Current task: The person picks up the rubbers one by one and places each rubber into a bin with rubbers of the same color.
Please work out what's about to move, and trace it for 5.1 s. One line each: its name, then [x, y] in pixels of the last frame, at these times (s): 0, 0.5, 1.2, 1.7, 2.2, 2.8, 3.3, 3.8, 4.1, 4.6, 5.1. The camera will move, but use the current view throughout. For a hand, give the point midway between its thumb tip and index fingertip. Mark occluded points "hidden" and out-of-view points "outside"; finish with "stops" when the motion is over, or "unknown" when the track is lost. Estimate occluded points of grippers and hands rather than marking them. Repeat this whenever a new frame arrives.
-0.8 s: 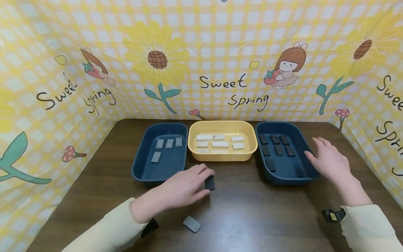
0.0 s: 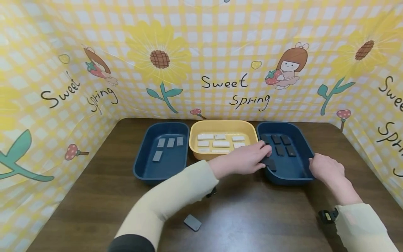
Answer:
black rubber: [266, 161] [289, 166] [288, 169] [288, 168] [287, 166] stops
gray rubber: [193, 223] [193, 223] [193, 223] [193, 223] [193, 223] [193, 223] [193, 223] [194, 223] [195, 224] [193, 221] [186, 205]
left hand: [260, 161] [281, 166] [280, 167] [281, 163] [283, 157] [238, 157] [198, 190] [192, 219] [193, 222] [190, 220] [183, 201]
right hand: [305, 163] [304, 164] [304, 163] [305, 162] [304, 163] [304, 164] [304, 163] [304, 164] [304, 164] [305, 162] [289, 142]

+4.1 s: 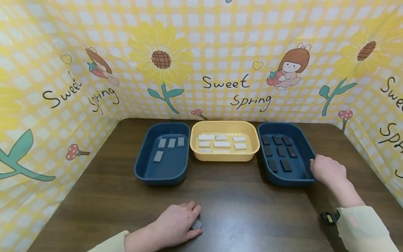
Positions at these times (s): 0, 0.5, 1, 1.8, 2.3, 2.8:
gray rubber: [196, 225] [194, 222] [187, 206] [170, 172] [164, 151] [170, 152]
left hand: [194, 223] [191, 221] [184, 201] [168, 171] [161, 151] [167, 153]
right hand: [306, 165] [306, 163] [290, 143] [206, 164] [183, 175] [183, 176]

